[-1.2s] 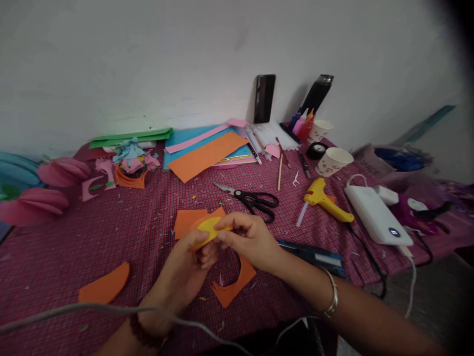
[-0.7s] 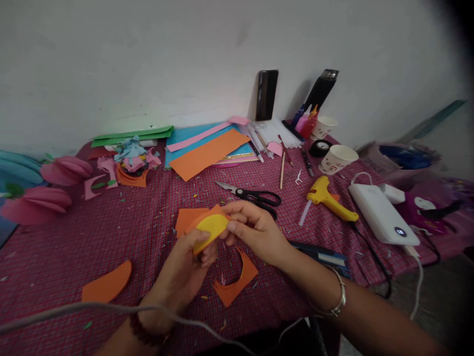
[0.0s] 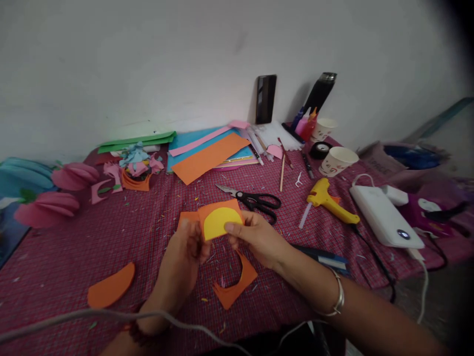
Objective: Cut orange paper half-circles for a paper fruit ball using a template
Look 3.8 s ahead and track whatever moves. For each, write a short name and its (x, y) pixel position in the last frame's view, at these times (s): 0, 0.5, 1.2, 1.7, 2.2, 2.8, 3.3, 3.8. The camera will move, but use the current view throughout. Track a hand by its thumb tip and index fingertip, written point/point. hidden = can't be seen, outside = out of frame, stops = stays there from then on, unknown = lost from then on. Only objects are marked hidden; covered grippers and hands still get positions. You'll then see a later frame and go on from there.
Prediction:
left hand: (193, 218)/(206, 240) (217, 236)/(217, 246) (207, 233)/(209, 248) (205, 231)/(204, 231) (206, 228)/(205, 233) (208, 228)/(204, 235) (210, 230)/(205, 236) (219, 231)/(214, 229)
right hand: (224, 226)/(226, 230) (226, 223)/(228, 226) (224, 225)/(228, 227) (224, 225)/(226, 229) (224, 226)/(225, 227) (224, 225)/(224, 226) (224, 224)/(225, 227) (219, 234)/(222, 237)

